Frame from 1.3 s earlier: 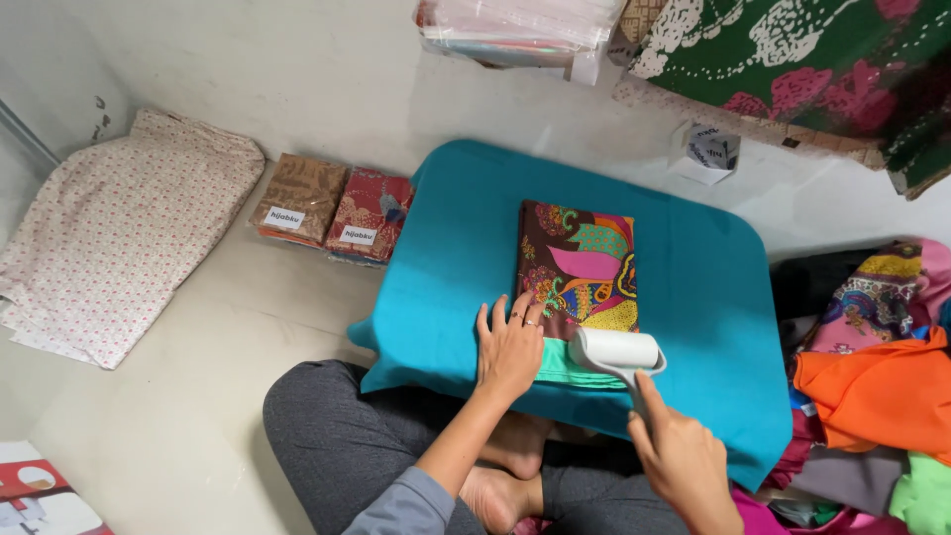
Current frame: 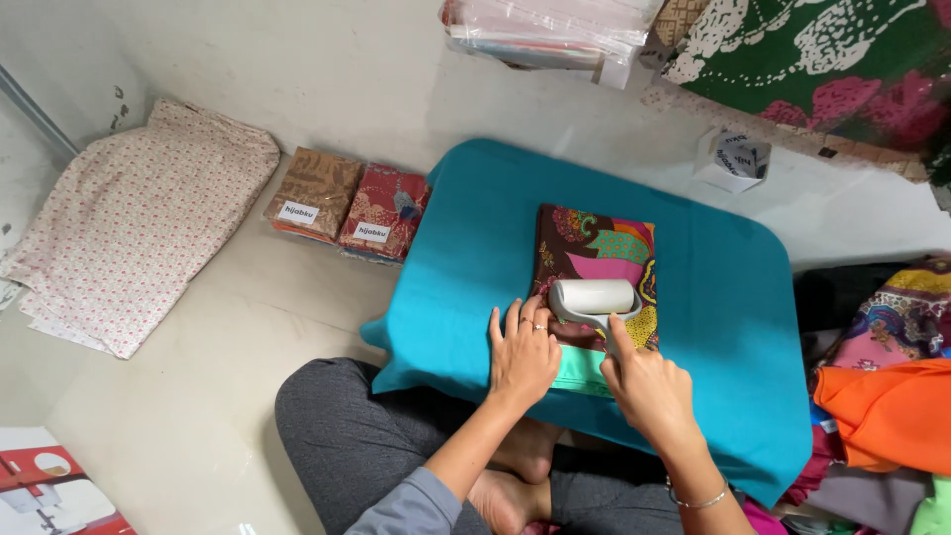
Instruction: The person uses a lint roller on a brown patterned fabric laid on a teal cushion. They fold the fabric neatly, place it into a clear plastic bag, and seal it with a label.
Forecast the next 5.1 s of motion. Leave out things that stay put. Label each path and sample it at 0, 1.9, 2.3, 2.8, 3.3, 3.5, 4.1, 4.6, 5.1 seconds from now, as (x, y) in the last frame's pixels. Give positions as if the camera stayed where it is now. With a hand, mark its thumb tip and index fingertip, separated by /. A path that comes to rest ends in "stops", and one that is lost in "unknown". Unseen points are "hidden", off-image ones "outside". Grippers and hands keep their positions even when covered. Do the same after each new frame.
white lint roller: (596, 302) hidden outside outside outside outside hidden hidden hidden
brown patterned fabric: (594, 275) (594, 275) (594, 275) (594, 275) (602, 294) (602, 293) (601, 291) (600, 303) (597, 302)
left hand: (552, 340)/(548, 315) (535, 381)/(553, 374) (539, 376)/(553, 376) (546, 365)/(553, 364) (560, 344)/(567, 331) (553, 338)/(562, 325) (557, 349)/(563, 333) (559, 294)/(547, 270) (571, 250)/(549, 220)
right hand: (610, 361)/(612, 321) outside outside (626, 406)/(619, 379) (631, 390)/(630, 361) (632, 397)/(632, 362) (651, 369)/(645, 356) (660, 313)/(667, 297) (640, 254)/(665, 242)

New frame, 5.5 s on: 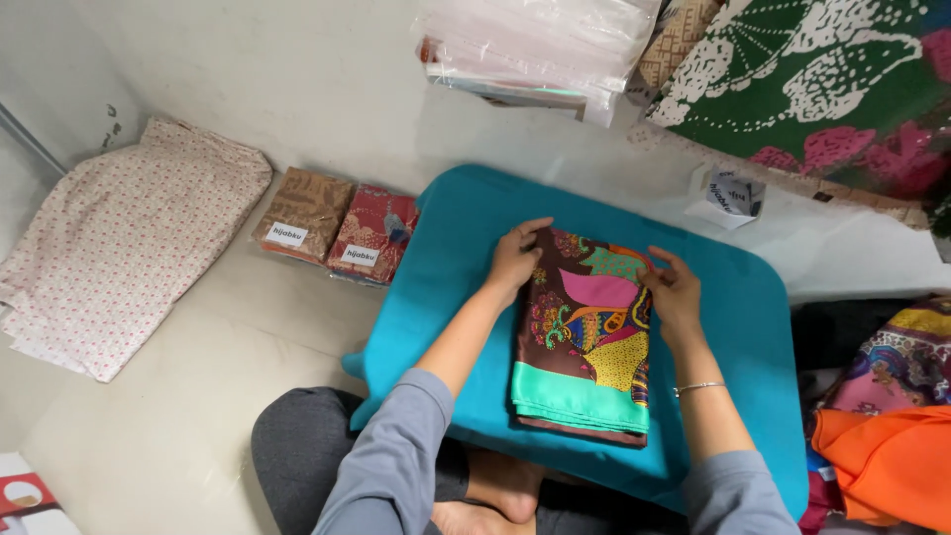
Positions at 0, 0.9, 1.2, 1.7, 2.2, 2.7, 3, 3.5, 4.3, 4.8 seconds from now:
left hand: (538, 252)/(549, 222) (530, 424)/(541, 401) (533, 399)/(532, 394) (531, 451)/(557, 378) (528, 374)/(555, 352) (525, 370)/(554, 366) (546, 323)/(530, 298) (541, 279)/(535, 265) (540, 285)/(525, 282) (554, 291)/(561, 280)
right hand: (633, 269)/(643, 251) (617, 381)/(627, 342) (589, 447)/(586, 399) (626, 406)/(610, 387) (632, 366)/(616, 356) (643, 389)/(633, 388) (630, 296)/(623, 315) (647, 308)/(640, 318) (630, 295)/(638, 309) (638, 292)/(646, 299)

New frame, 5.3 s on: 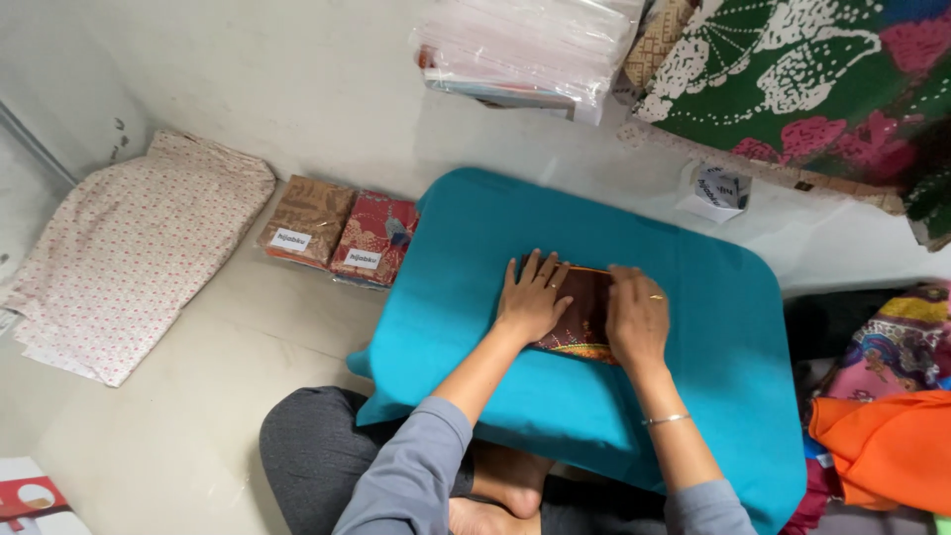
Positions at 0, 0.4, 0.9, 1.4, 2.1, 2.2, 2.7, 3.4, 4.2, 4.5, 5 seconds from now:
brown patterned fabric: (581, 311) (581, 311) (581, 311) (581, 311) (581, 311) (581, 311) (572, 316) (675, 381) stops
clear plastic bag: hidden hidden hidden hidden outside outside (481, 320) (500, 286) (484, 328) (492, 337) (503, 355)
left hand: (569, 299)/(566, 266) (600, 243)/(591, 211) (654, 9)/(612, 10) outside outside outside (406, 242)/(413, 251) (439, 276)/(440, 278) (517, 451)/(517, 389) (500, 403)/(492, 399) (518, 396)/(504, 372)
right hand: (607, 290)/(610, 268) (579, 307)/(589, 276) (582, 309)/(591, 276) (582, 308)/(592, 276) (582, 309)/(594, 276) (592, 304)/(624, 274) (605, 301)/(640, 283) (697, 389)/(728, 365) (546, 402)/(540, 395) (546, 403)/(542, 402) (551, 402)/(548, 399)

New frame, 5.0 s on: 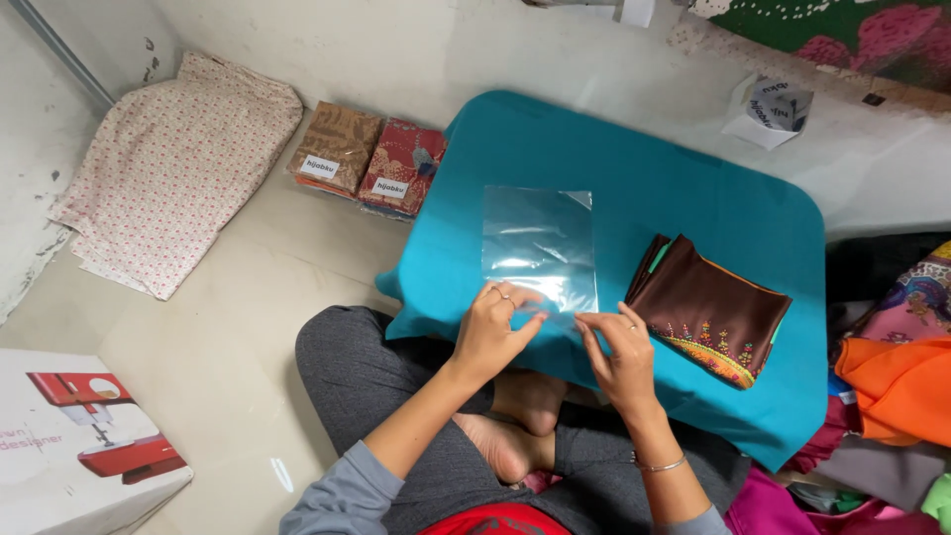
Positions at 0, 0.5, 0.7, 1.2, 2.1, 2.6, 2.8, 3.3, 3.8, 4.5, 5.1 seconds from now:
brown patterned fabric: (707, 311) (707, 311) (707, 311) (696, 311) (702, 318) (725, 312) (695, 304) (636, 292) (622, 307) (699, 298) (704, 358)
clear plastic bag: (539, 256) (564, 242) (607, 182) (533, 192) (538, 219) (538, 219) (538, 219) (538, 219) (538, 219) (538, 231) (548, 235)
left hand: (545, 316)/(533, 292) (557, 272)/(573, 257) (528, 192)/(543, 188) (574, 254)/(578, 247) (690, 291)/(687, 263) (707, 282)/(714, 246) (682, 271)/(687, 233) (597, 269)/(606, 235) (577, 266)/(601, 258) (580, 291)/(574, 269) (589, 298)/(581, 283)
right hand: (578, 324)/(574, 321) (609, 298)/(602, 281) (690, 287)/(697, 269) (703, 278)/(710, 265) (730, 322)/(740, 298) (779, 327)/(766, 306) (731, 323)/(728, 313) (671, 304)/(701, 246) (682, 321)/(662, 326) (718, 306)/(714, 303) (729, 371)/(723, 360)

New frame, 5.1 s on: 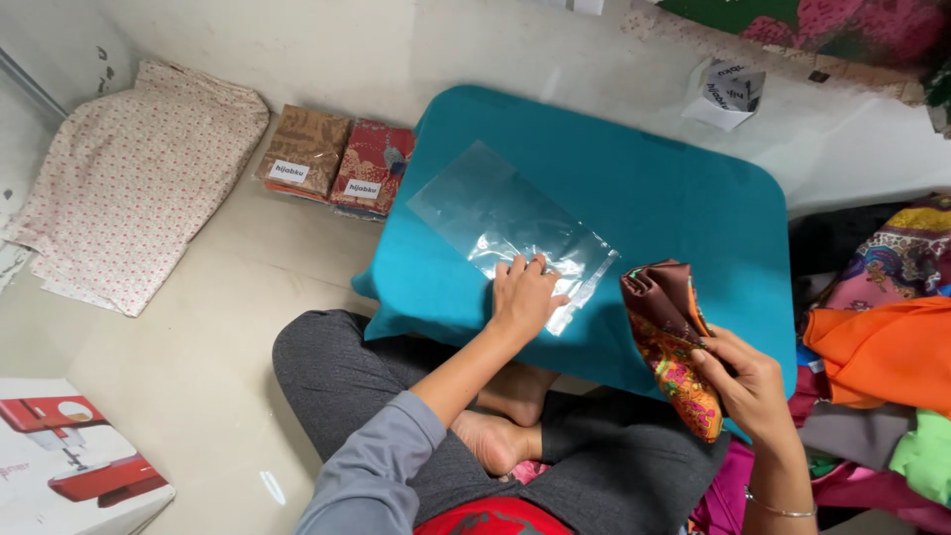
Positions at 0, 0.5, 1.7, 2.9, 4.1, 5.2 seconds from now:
brown patterned fabric: (673, 345) (643, 357) (613, 353) (585, 302) (593, 288) (561, 262)
clear plastic bag: (511, 233) (514, 228) (533, 242) (597, 198) (536, 211) (524, 220)
left hand: (562, 293)/(553, 279) (550, 288)/(550, 293) (572, 304)/(567, 301) (587, 270)/(541, 235) (568, 252)/(581, 263) (578, 272)/(577, 275)
right hand: (698, 356)/(693, 346) (668, 370)/(658, 360) (628, 356)/(624, 357) (598, 310)/(594, 303) (620, 322)/(622, 316) (597, 276)/(594, 281)

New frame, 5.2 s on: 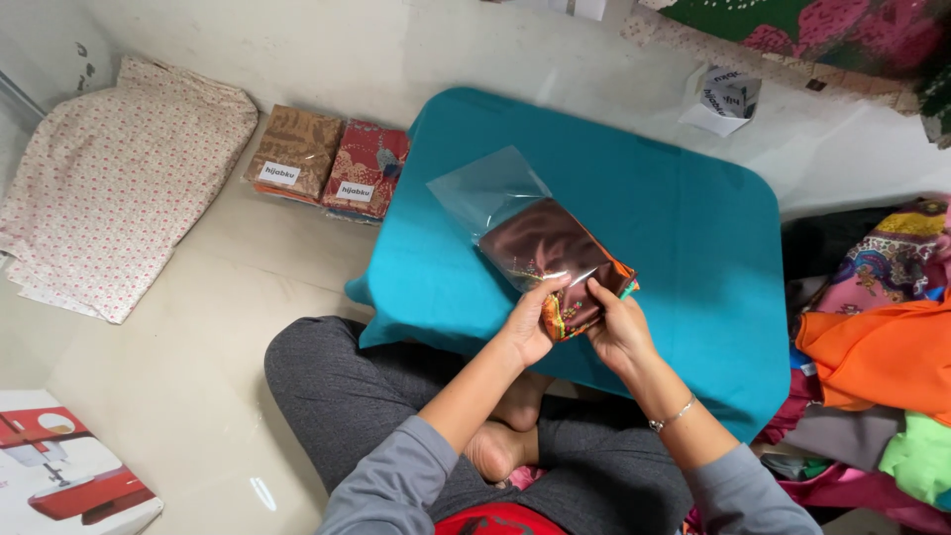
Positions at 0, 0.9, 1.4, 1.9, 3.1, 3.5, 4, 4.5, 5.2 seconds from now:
brown patterned fabric: (557, 266) (535, 260) (531, 262) (508, 252) (513, 244) (499, 228) (491, 226) (532, 235) (510, 221)
clear plastic bag: (523, 227) (505, 228) (505, 225) (483, 219) (497, 211) (480, 199) (479, 208) (529, 211) (506, 209)
left hand: (574, 277)/(573, 279) (550, 319)/(532, 331) (535, 287)/(535, 284) (524, 271)/(527, 262) (500, 272)/(520, 255) (492, 272)/(510, 251) (550, 243)/(557, 237) (509, 267)/(526, 244) (488, 299)/(512, 273)
right hand: (592, 280)/(590, 285) (582, 271)/(579, 271) (571, 295)/(574, 283) (554, 276)/(555, 269) (547, 267)/(530, 268) (537, 248)/(523, 246) (529, 275)/(529, 262) (563, 264)/(544, 268) (529, 243)/(516, 248)

